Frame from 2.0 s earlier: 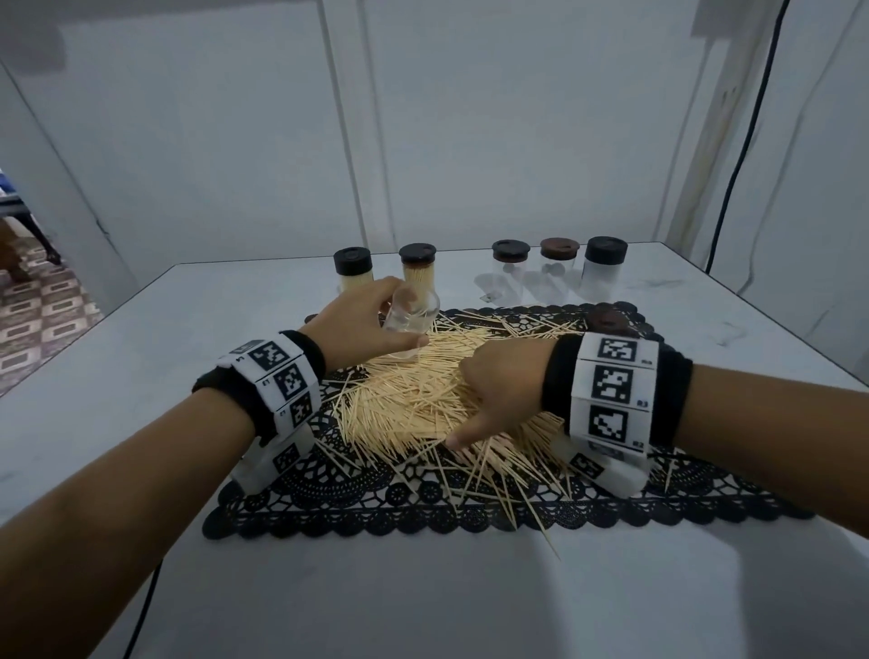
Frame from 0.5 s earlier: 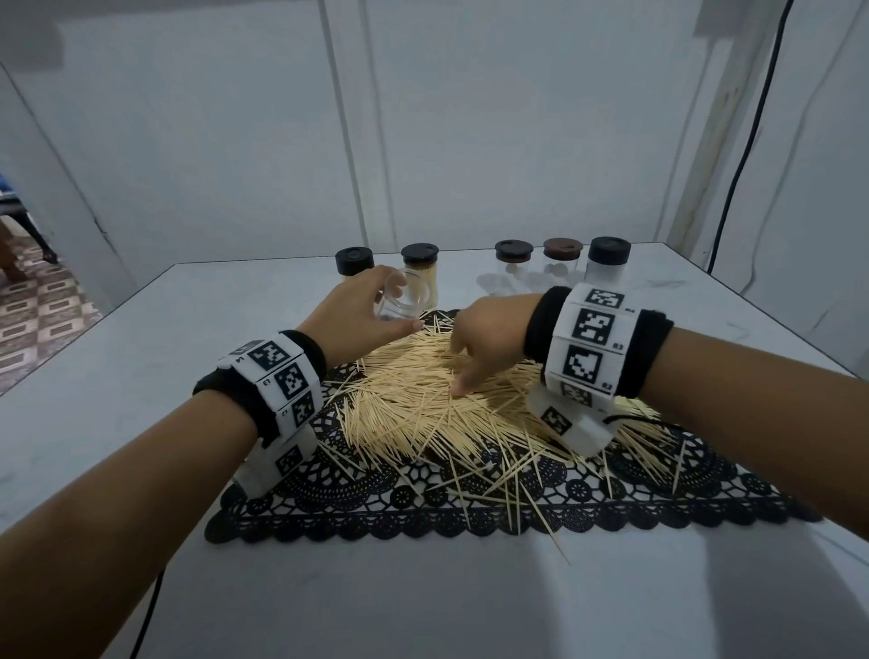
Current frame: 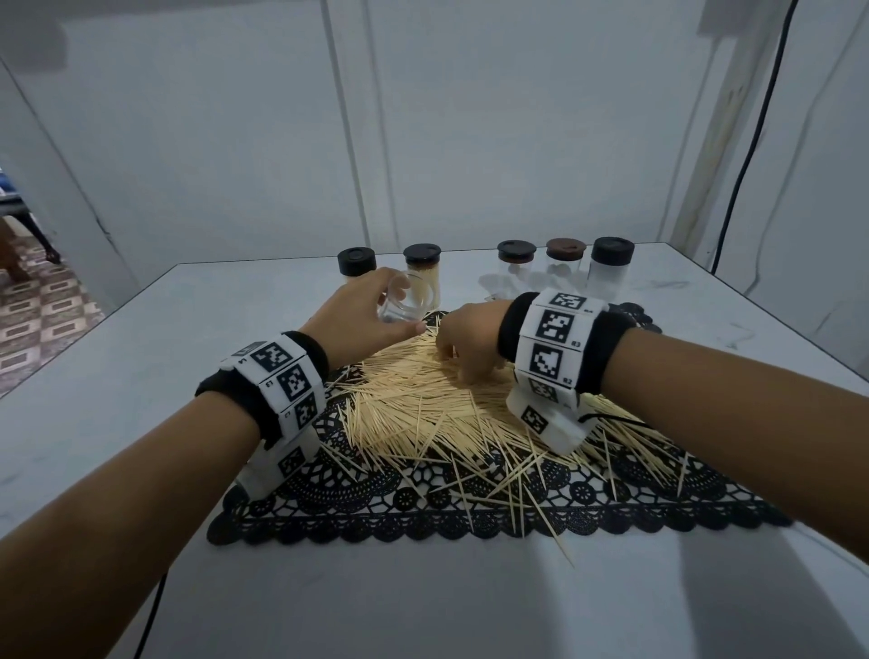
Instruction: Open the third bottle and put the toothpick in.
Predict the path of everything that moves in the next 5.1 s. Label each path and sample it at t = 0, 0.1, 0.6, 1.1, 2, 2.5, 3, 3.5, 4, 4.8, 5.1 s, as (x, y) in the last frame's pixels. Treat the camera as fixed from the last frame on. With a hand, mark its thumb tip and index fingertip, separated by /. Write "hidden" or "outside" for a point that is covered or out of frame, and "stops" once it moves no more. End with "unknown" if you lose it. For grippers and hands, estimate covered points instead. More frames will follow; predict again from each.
open clear plastic bottle: (405, 299) (405, 299) (404, 296) (405, 298) (408, 297) (419, 323) (415, 329) (415, 333) (417, 331) (417, 321) (418, 319)
bunch of wooden toothpicks: hidden hidden hidden hidden (479, 287) (431, 228) (407, 296) (409, 321) (413, 316) (421, 315) (422, 315)
left hand: (427, 321)/(411, 282) (427, 321)/(411, 282) (426, 318)/(409, 280) (425, 320)/(410, 280) (426, 318)/(404, 287) (439, 344)/(425, 313) (440, 347)/(439, 314) (440, 354)/(438, 333) (442, 351)/(445, 316) (438, 344)/(423, 311) (436, 343)/(422, 306)
right hand: (459, 372)/(464, 366) (463, 363)/(435, 354) (431, 390)/(449, 358) (437, 385)/(450, 363) (481, 313)/(493, 315) (423, 252)/(430, 254) (408, 307)/(429, 313) (409, 318)/(416, 317) (417, 306)/(428, 314) (440, 290)/(446, 301) (436, 293)/(435, 293)

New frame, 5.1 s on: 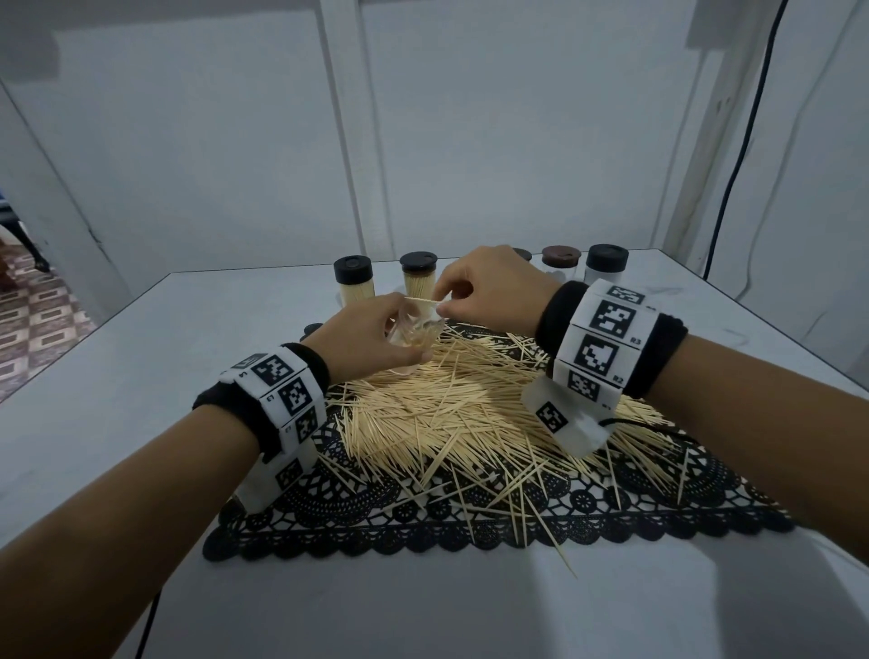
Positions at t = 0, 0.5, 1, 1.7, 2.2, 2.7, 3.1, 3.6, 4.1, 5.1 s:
open clear plastic bottle: (415, 327) (414, 323) (412, 316) (407, 313) (406, 311) (408, 313) (406, 313) (405, 312) (400, 301) (419, 332)
bunch of wooden toothpicks: hidden hidden hidden hidden hidden hidden hidden hidden (478, 313) (431, 269)
left hand: (434, 352)/(420, 314) (434, 351)/(426, 304) (431, 345)/(434, 294) (420, 338)/(416, 286) (418, 337)/(415, 287) (418, 339)/(415, 288) (418, 339)/(415, 288) (417, 337)/(412, 286) (419, 322)/(402, 280) (440, 353)/(423, 326)
right hand: (434, 302)/(433, 302) (433, 303)/(419, 290) (454, 318)/(405, 325) (475, 265)/(455, 282) (465, 323)/(479, 332) (438, 356)/(479, 341) (450, 364)/(474, 352) (449, 367)/(469, 354) (478, 330)/(499, 326) (423, 282)/(423, 279)

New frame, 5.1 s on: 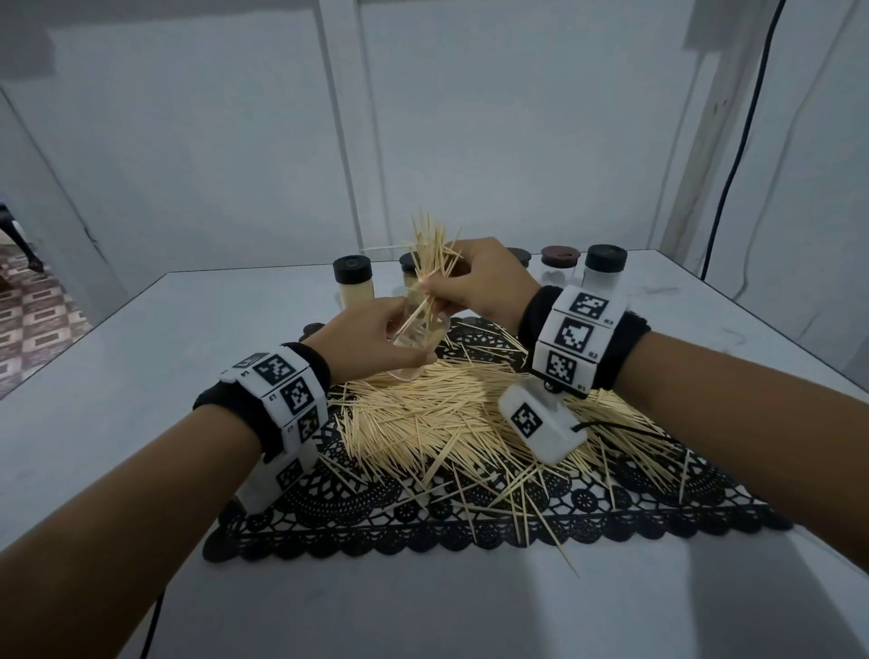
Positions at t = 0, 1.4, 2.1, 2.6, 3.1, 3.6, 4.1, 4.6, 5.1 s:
open clear plastic bottle: (420, 332) (418, 333) (417, 332) (412, 321) (406, 318) (405, 320) (407, 317) stops
bunch of wooden toothpicks: (432, 269) (421, 318) (423, 324) (418, 318) (416, 319) (417, 321) (419, 318) (421, 325) (422, 324)
left hand: (441, 352)/(423, 326) (439, 352)/(423, 324) (439, 359)/(428, 323) (436, 342)/(428, 309) (433, 338)/(424, 294) (432, 347)/(425, 305) (431, 344)/(426, 297) (428, 340)/(425, 288) (425, 338)/(424, 287)
right hand: (424, 282)/(424, 279) (439, 299)/(429, 300) (432, 303)/(423, 298) (432, 296)/(410, 290) (412, 305)/(439, 297) (425, 306)/(417, 306) (431, 295)/(433, 301) (447, 299)/(419, 302) (450, 287)/(416, 289)

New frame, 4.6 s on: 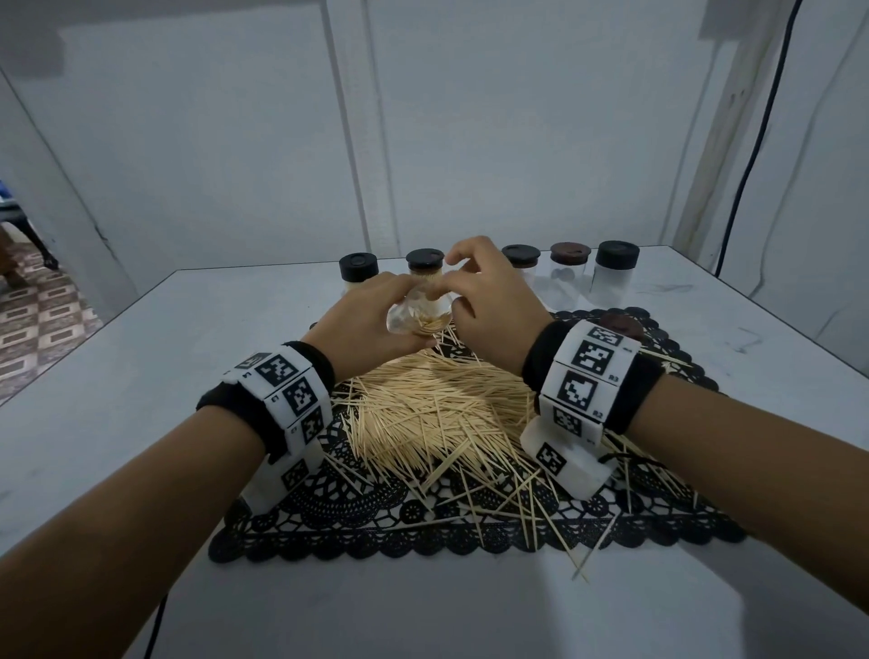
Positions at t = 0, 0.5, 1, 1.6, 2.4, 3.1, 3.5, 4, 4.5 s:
left hand: (435, 338)/(432, 286) (432, 337)/(431, 285) (432, 342)/(431, 292) (434, 340)/(431, 291) (432, 338)/(427, 290) (428, 336)/(425, 285) (427, 334)/(424, 284) (426, 334)/(423, 286) (426, 331)/(413, 283)
right hand: (455, 298)/(426, 300) (457, 285)/(423, 287) (543, 465)/(540, 470) (574, 512)/(581, 523) (496, 383)/(488, 369) (434, 403)/(446, 367) (457, 382)/(484, 368) (457, 388)/(467, 375) (473, 363)/(488, 357)

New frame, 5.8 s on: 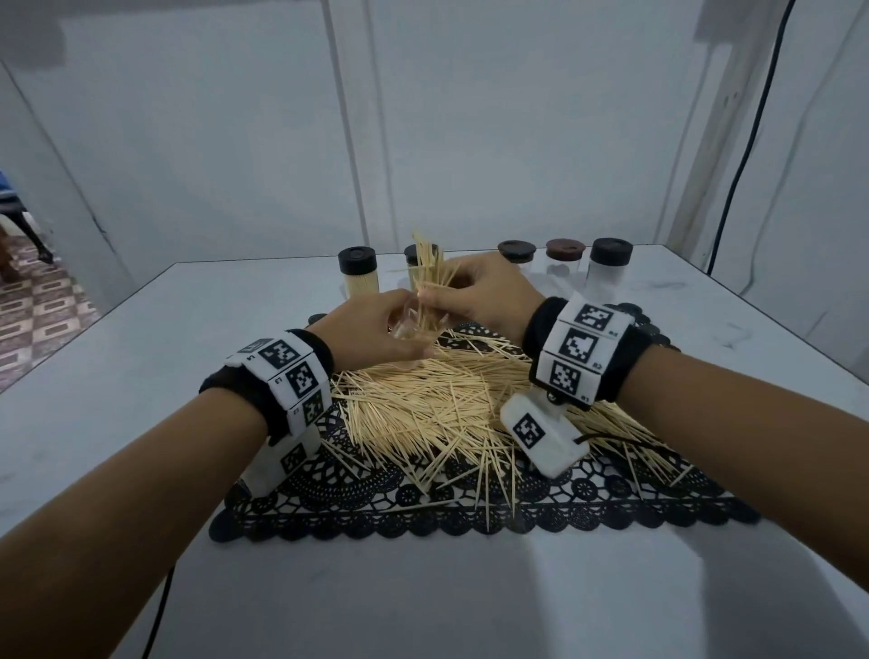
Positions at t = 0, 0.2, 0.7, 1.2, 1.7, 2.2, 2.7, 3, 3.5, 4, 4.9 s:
bunch of wooden toothpicks: (430, 279) (427, 287) (424, 306) (422, 307) (421, 310) (413, 310) (410, 300) (419, 298) (420, 306) (423, 307) (430, 294)
right hand: (421, 294)/(418, 296) (413, 302)/(413, 310) (419, 316)/(427, 308) (422, 314)/(410, 306) (444, 300)/(436, 303) (432, 305)/(412, 297) (424, 302)/(423, 307) (402, 312)/(427, 285) (408, 316)/(421, 314) (416, 296)/(417, 292) (429, 282)/(428, 261)

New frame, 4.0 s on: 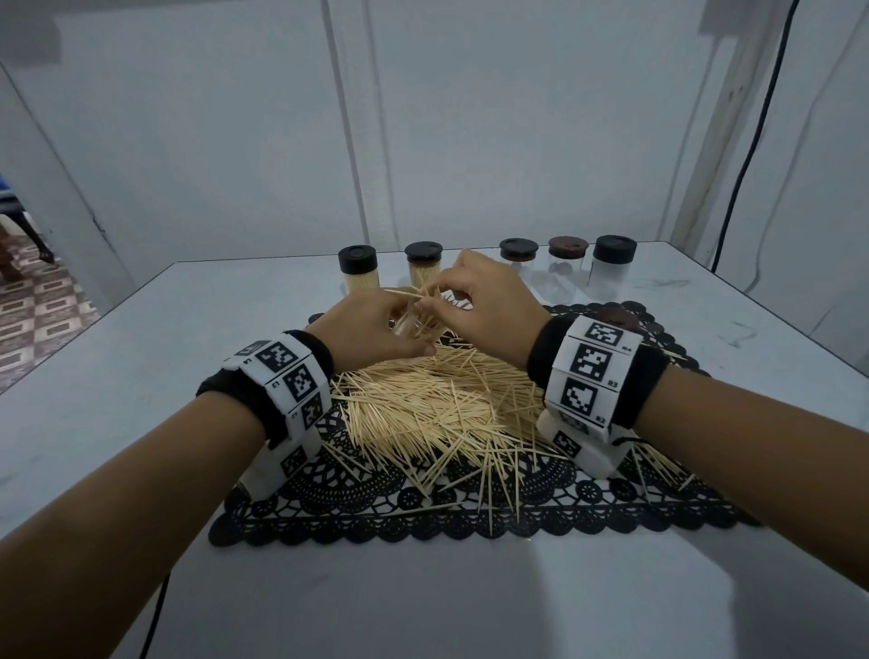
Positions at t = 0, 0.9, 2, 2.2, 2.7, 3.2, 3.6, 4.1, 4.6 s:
open clear plastic bottle: (414, 323) (421, 319) (419, 314) (419, 308) (416, 297) (417, 307) stops
left hand: (438, 348)/(435, 318) (441, 343)/(432, 307) (439, 338)/(433, 303) (440, 335)/(432, 297) (436, 320)/(425, 277) (437, 335)/(436, 283) (432, 329)/(436, 274) stops
right hand: (418, 295)/(418, 292) (431, 282)/(429, 260) (429, 296)/(421, 298) (445, 290)/(415, 275) (454, 291)/(420, 261) (428, 300)/(432, 297) (453, 298)/(412, 298) (456, 291)/(417, 284) (465, 281)/(431, 283)

